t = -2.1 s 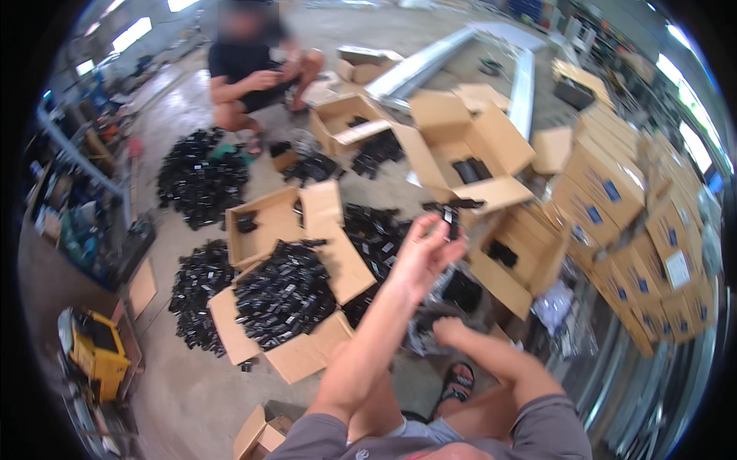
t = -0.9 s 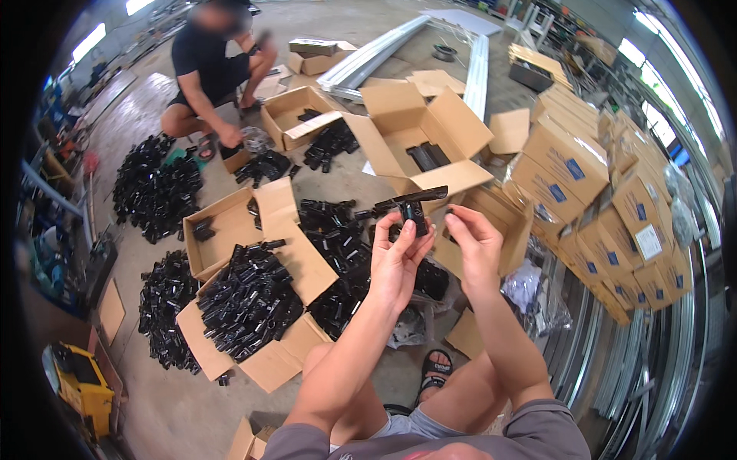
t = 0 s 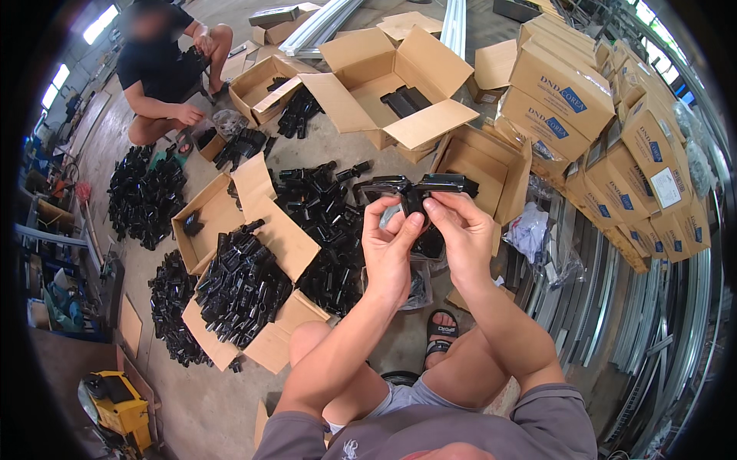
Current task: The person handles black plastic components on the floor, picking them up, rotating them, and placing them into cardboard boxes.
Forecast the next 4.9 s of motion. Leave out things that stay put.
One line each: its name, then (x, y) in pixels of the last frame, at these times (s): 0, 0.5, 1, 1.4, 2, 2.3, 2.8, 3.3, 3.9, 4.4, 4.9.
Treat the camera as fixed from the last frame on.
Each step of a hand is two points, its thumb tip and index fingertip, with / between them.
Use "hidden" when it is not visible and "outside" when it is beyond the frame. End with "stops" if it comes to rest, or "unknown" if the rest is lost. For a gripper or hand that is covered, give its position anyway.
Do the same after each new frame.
black T-shaped pipe joint assembly: (412, 194) (413, 199) (412, 199) (410, 200) (412, 201) (411, 200) (414, 201) (421, 203) (418, 203) (421, 208) (414, 201)
left hand: (418, 217)/(398, 200) (421, 223)/(397, 202) (417, 223)/(395, 202) (416, 221)/(395, 203) (419, 223)/(396, 205) (419, 222)/(396, 204) (422, 223)/(397, 204) (428, 225)/(405, 206) (426, 224)/(404, 206) (429, 228)/(406, 209) (410, 221)/(398, 204)
right hand: (431, 206)/(430, 193) (430, 210)/(430, 198) (429, 210)/(429, 197) (428, 209)/(429, 195) (427, 210)/(433, 194) (429, 210)/(432, 199) (432, 210)/(435, 198) (436, 214)/(439, 200) (435, 215)/(436, 198) (436, 215)/(440, 201) (435, 218)/(438, 212)

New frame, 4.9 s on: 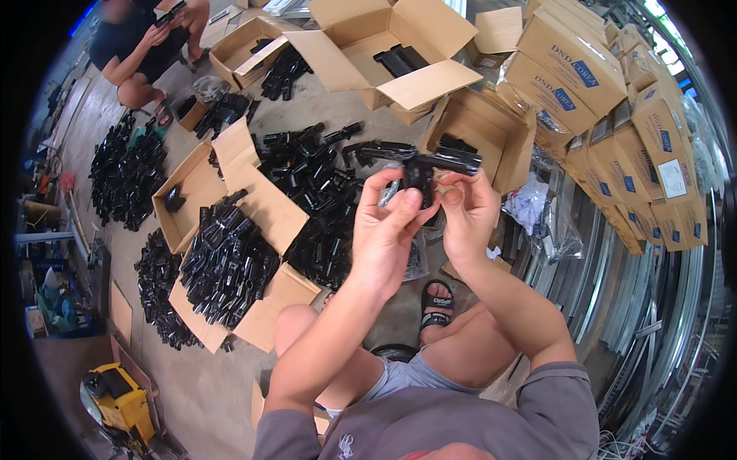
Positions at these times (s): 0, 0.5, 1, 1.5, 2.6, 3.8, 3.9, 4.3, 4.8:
black T-shaped pipe joint assembly: (418, 169) (380, 165) (372, 157) (412, 166) (433, 209) (419, 230) (417, 230) (423, 238) (426, 247)
black half-shell clamp piece: hidden hidden hidden (479, 124) (446, 177) (438, 203) (439, 202) (445, 213) (451, 221)
left hand: (413, 192)/(399, 171) (350, 179)/(370, 160) (361, 169)/(361, 157) (412, 192)/(394, 161) (452, 208)/(442, 186) (432, 213)/(439, 214) (429, 211)/(439, 214) (428, 217)/(447, 224) (433, 228)/(447, 230)
right hand: (442, 190)/(445, 183) (461, 158)/(464, 158) (463, 156)/(467, 151) (485, 149)/(485, 134) (465, 196)/(439, 191) (453, 201)/(450, 185) (461, 201)/(459, 185) (464, 216)/(464, 204) (474, 219)/(471, 210)

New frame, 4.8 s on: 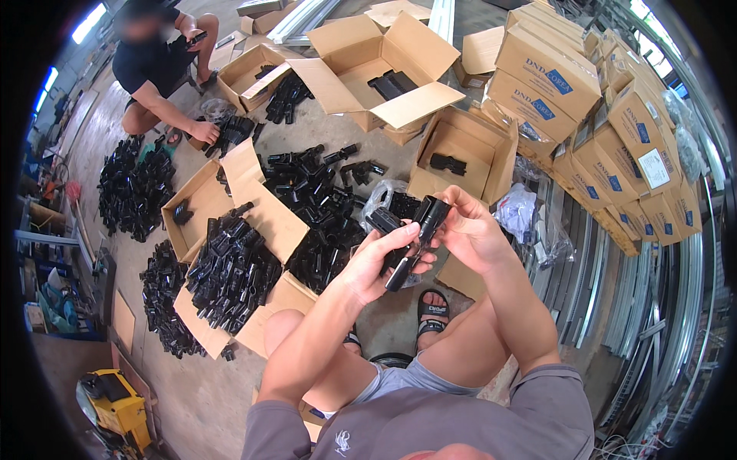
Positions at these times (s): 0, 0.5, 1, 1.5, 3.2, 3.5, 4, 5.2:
black T-shaped pipe joint assembly: (410, 239) (391, 232) (317, 184) (329, 174) (349, 192) (370, 203) (383, 212) (360, 200)
black half-shell clamp piece: (431, 215) (409, 205) (314, 155) (329, 146) (370, 169) (393, 183) (405, 195) (378, 191)
left hand: (414, 221)/(429, 225) (394, 208)/(411, 215) (308, 157)/(326, 163) (322, 151)/(341, 157) (371, 191)/(355, 176) (387, 206)/(367, 183) (396, 218)/(379, 191) (377, 212)/(366, 187)
right hand: (451, 212)/(448, 204) (437, 196)/(425, 188) (392, 257)/(394, 252) (405, 206)/(410, 204) (389, 187)/(383, 181) (406, 198)/(395, 185) (412, 205)/(399, 192) (404, 209)/(390, 205)

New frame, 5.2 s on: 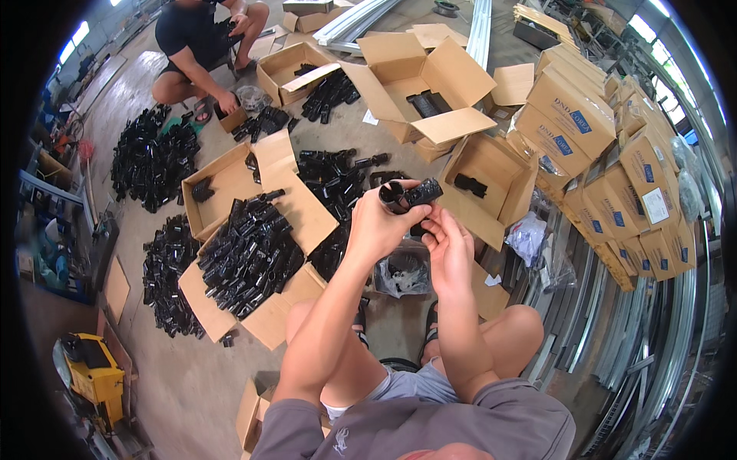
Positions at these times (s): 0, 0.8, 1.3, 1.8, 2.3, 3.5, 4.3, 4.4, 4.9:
black T-shaped pipe joint assembly: (407, 198) (415, 192) (428, 191) (435, 195) (412, 190) (428, 220) stops
black half-shell clamp piece: (424, 192) (428, 187) (442, 188) (448, 194) (426, 187) hidden hidden hidden hidden
left hand: (424, 210)/(415, 186) (425, 206)/(413, 183) (436, 207)/(423, 191) (446, 211)/(432, 200) (427, 205)/(413, 184) (439, 238)/(425, 227) stops
right hand: (443, 212)/(431, 207) (396, 285)/(399, 280) (379, 282)/(387, 270) (385, 277)/(395, 269) (404, 264)/(405, 260) (443, 225)/(441, 216) (441, 230)/(441, 220) stops

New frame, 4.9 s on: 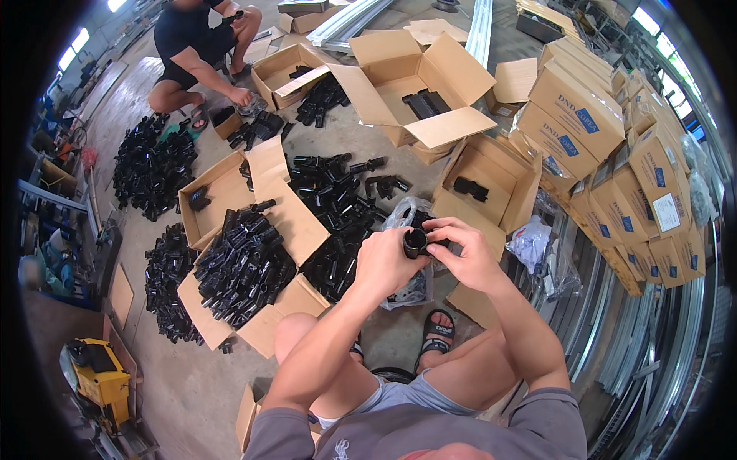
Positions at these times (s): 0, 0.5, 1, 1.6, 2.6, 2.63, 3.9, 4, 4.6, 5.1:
black T-shaped pipe joint assembly: (418, 240) (418, 241) (419, 241) (420, 242) (420, 240) (420, 241) (450, 253) (452, 253) (437, 238) (447, 243)
black half-shell clamp piece: hidden hidden hidden hidden hidden hidden (470, 244) (471, 244) (460, 220) (467, 218)
left hand: (426, 259)/(414, 248) (426, 258)/(415, 246) (427, 258)/(416, 246) (428, 259)/(416, 248) (430, 256)/(421, 240) (429, 256)/(421, 241) (451, 278)/(451, 272) (451, 279)/(452, 272) (441, 261)/(442, 250) (449, 275)/(445, 262)
right hand: (430, 251)/(430, 240) (430, 249)/(428, 236) (430, 250)/(428, 238) (431, 250)/(429, 239) (433, 249)/(429, 237) (433, 250)/(430, 238) (483, 207)/(478, 229) (484, 206)/(479, 231) (448, 232)/(441, 225) (454, 229)/(447, 225)

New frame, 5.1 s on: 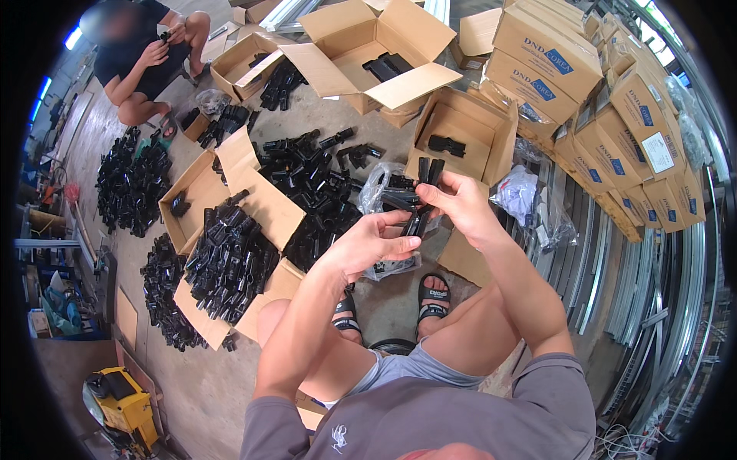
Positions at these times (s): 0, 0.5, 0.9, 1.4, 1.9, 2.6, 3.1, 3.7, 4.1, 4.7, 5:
black T-shaped pipe joint assembly: (417, 204) (415, 197) (415, 198) (401, 193) (365, 169) (369, 160) (356, 154) (370, 162) (374, 168) (394, 173) (401, 168)
black half-shell clamp piece: (434, 175) (433, 169) (431, 167) (408, 163) (365, 136) (376, 129) (363, 123) (357, 122) (368, 131) (407, 144) (413, 138)
left hand: (422, 238)/(420, 224) (423, 232)/(420, 221) (426, 236)/(422, 224) (415, 223)/(420, 218) (386, 199)/(388, 190) (390, 199)/(384, 180) (382, 188)/(378, 172) (400, 200)/(402, 179) (405, 207)/(406, 193) (389, 204)/(376, 182) (389, 189)/(391, 176)
right hand: (420, 188)/(415, 185) (418, 181)/(418, 176) (416, 178)/(420, 175) (449, 158)/(425, 163) (423, 211)/(424, 209) (419, 211)/(419, 206) (401, 191)/(401, 186) (409, 176)/(414, 166) (409, 183)/(412, 174) (394, 190)/(391, 184) (402, 182)/(395, 176)

